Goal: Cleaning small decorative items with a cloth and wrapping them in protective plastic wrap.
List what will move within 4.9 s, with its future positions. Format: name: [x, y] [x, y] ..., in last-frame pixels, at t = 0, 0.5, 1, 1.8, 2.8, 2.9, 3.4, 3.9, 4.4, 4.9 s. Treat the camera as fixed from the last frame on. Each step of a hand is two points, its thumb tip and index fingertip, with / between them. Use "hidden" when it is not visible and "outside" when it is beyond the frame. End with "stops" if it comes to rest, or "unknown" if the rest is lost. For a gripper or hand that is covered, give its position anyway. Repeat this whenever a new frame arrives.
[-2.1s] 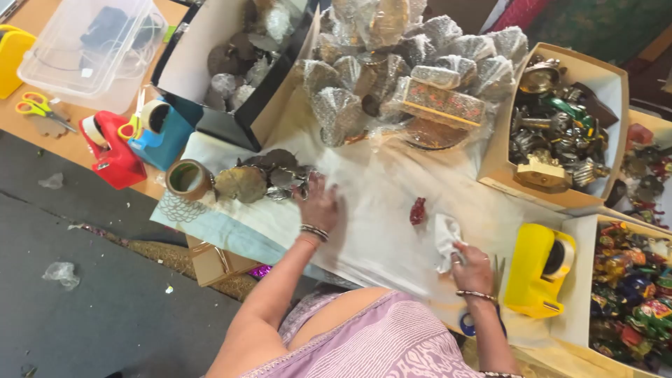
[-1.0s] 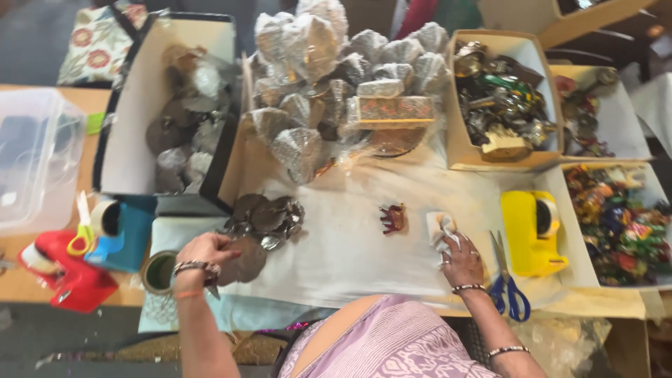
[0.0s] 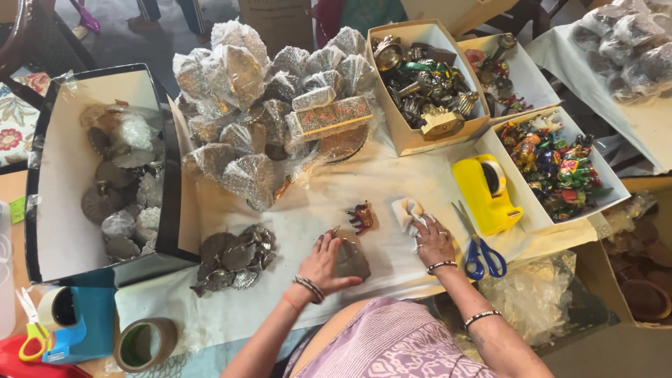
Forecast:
white cleaning cloth: [407, 213] [407, 197] [408, 192] [370, 192] [370, 211] [364, 220] [375, 228] [409, 203] stops
leaf-shaped metal lamp ornament: [350, 259] [349, 258] [332, 244] [332, 245] [344, 212] [343, 212] [338, 216] [358, 220] [352, 212] [360, 219]
left hand: [358, 282]/[342, 243] [372, 279]/[364, 231] [333, 266]/[338, 228] [327, 248]/[324, 229] [339, 226]/[333, 232] [344, 230]/[333, 230] [353, 237]/[337, 206] [354, 234]/[348, 218] [350, 226]/[349, 212] [332, 213]/[355, 208]
right hand: [417, 237]/[415, 222] [411, 215]/[404, 205] [425, 213]/[417, 207] [385, 220]/[385, 205] [383, 224]/[384, 212] [376, 232]/[375, 220] [398, 235]/[396, 227] [389, 227]/[389, 222] [385, 218]/[377, 217] [384, 212]/[378, 202]

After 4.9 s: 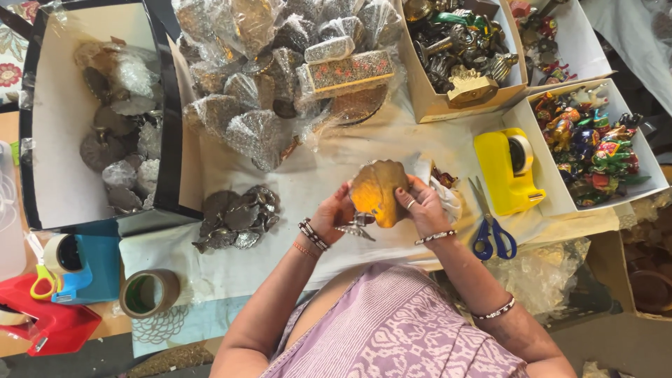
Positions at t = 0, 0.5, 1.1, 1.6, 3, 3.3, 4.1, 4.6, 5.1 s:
white cleaning cloth: [439, 190] [439, 190] [439, 190] [439, 190] [372, 197] [361, 170] [359, 189] [375, 219] [384, 201]
leaf-shaped metal lamp ornament: [375, 196] [374, 198] [363, 191] [364, 193] [345, 184] [345, 190] [348, 190] [353, 194] [363, 203]
left hand: [345, 187]/[369, 182] [364, 199]/[368, 181] [367, 203]/[339, 167] [376, 210]/[346, 166] [340, 198]/[332, 192] [340, 201]/[335, 194] [338, 202]/[336, 194] [338, 202]/[340, 194] [354, 223]/[353, 206]
right hand: [400, 190]/[394, 178] [394, 191]/[391, 171] [370, 212]/[380, 213] [376, 212]/[369, 214] [360, 214]/[350, 199] [367, 203]/[360, 193] [361, 207]/[362, 200] [390, 218]/[380, 208] [396, 197]/[397, 188]

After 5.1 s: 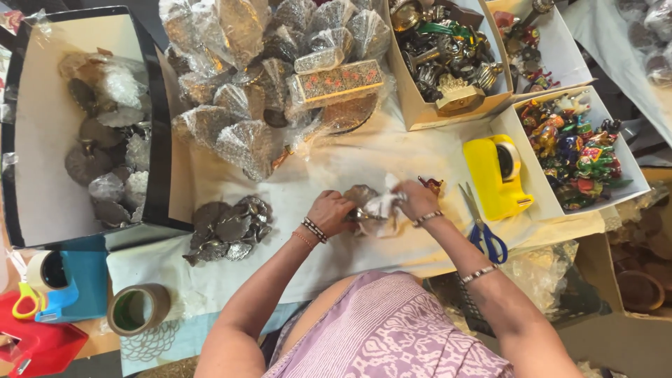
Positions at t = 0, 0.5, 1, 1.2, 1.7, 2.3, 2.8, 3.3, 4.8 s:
white cleaning cloth: [384, 206] [365, 204] [375, 221] [368, 201] [368, 191] [373, 204] [372, 216] [367, 242] [373, 196]
left hand: [354, 228]/[352, 212] [362, 229]/[358, 210] [364, 227]/[357, 209] [366, 215]/[353, 207] [366, 214]/[350, 210] [364, 214]/[350, 207] stops
right hand: [394, 202]/[395, 193] [377, 214]/[371, 208] [380, 219]/[378, 206] [369, 221]/[373, 204] [383, 206]/[376, 200] [380, 219]/[374, 211] [377, 222]/[370, 211] [373, 227]/[370, 223] [379, 204]/[377, 199]

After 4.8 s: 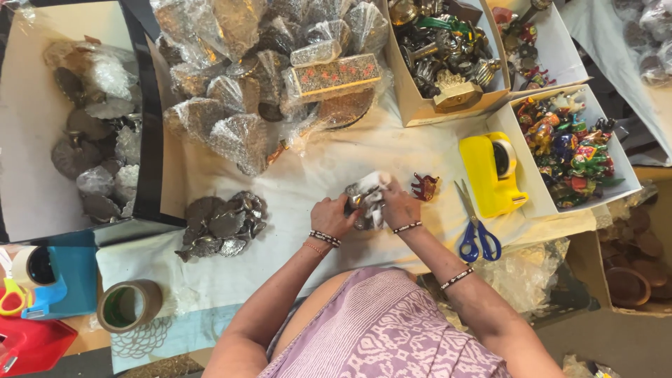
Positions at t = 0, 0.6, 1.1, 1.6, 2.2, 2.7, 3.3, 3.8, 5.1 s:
white cleaning cloth: [374, 194] [405, 198] [361, 205] [373, 215] [387, 203] [369, 217] [364, 186] [373, 190] [377, 228]
leaf-shaped metal lamp ornament: [362, 204] [365, 213] [364, 228] [358, 217] [360, 208] [353, 205] [349, 202] [350, 202] [362, 203]
left hand: [361, 211]/[347, 205] [361, 223]/[351, 215] [356, 229]/[356, 211] [359, 230]/[356, 211] [362, 213]/[346, 205] [367, 212]/[349, 208] [367, 215]/[349, 211] [364, 215]/[346, 212] [355, 205]/[340, 205]
right hand: [379, 202]/[377, 196] [413, 202]/[410, 189] [374, 206]/[366, 203] [387, 227]/[384, 215] [397, 203]/[403, 194] [377, 222]/[368, 207] [373, 203]/[375, 196] [376, 207]/[376, 195] [381, 226]/[383, 220]

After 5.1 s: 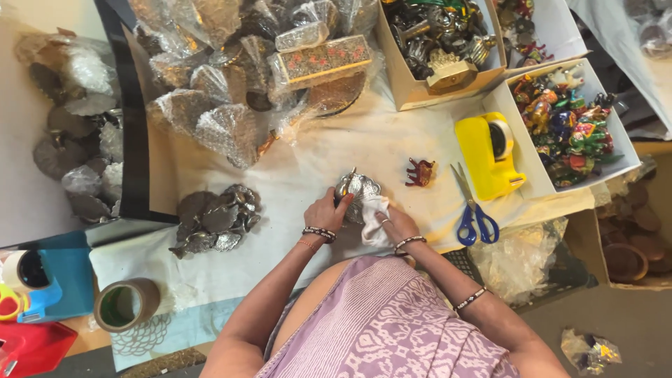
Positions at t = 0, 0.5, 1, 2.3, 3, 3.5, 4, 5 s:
white cleaning cloth: [374, 218] [411, 209] [415, 209] [409, 204] stops
leaf-shaped metal lamp ornament: [357, 194] [359, 195] [362, 197] [356, 186] [351, 181] stops
clear bubble wrap sheet: hidden hidden hidden hidden [540, 263] [547, 242] [483, 192] [410, 220]
left hand: [351, 195]/[336, 196] [352, 194]/[338, 198] [355, 194]/[341, 198] [357, 195]/[340, 191] [396, 177]/[388, 152] [557, 237]/[557, 181] [467, 165]/[464, 172] [370, 226]/[361, 223]
right hand: [378, 215]/[380, 209] [411, 209]/[422, 211] [413, 210]/[422, 209] [535, 212]/[532, 218] [568, 240]/[565, 240] [546, 233]/[538, 230] [524, 262]/[523, 261] [451, 196]/[445, 190]

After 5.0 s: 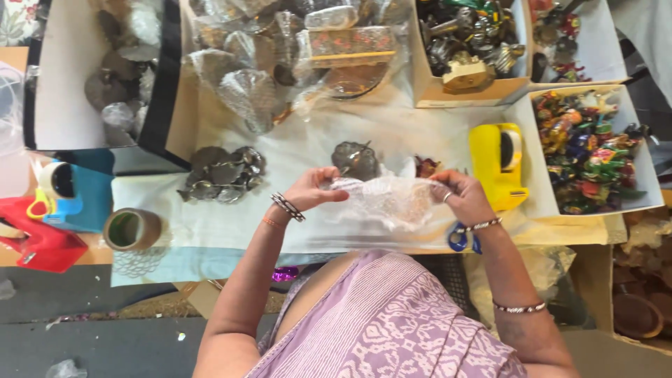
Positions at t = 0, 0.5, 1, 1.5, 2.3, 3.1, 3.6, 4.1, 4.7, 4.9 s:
leaf-shaped metal lamp ornament: [355, 162] [355, 162] [355, 162] hidden hidden [349, 165] [338, 171] [337, 183] [348, 171] [358, 169]
clear bubble wrap sheet: [386, 202] [342, 163] [353, 146] [345, 153] [333, 159] [452, 140] [406, 155] [327, 166] [253, 154] [267, 153]
left hand: [346, 196]/[339, 191] [254, 146]/[259, 132] [322, 160]/[323, 147] [335, 169]/[337, 149] [300, 155]/[301, 124] [348, 182]/[338, 148] [349, 193]/[326, 165] [313, 174]/[319, 163] [275, 165]/[270, 150] [291, 164]/[288, 149]
right hand: [433, 188]/[430, 183] [407, 152]/[406, 159] [401, 176]/[396, 183] [383, 180]/[385, 172] [372, 166]/[369, 168] [503, 147]/[496, 153] [442, 155]/[439, 158] [360, 181]/[355, 174] [363, 190]/[350, 189] [372, 184]/[365, 173]

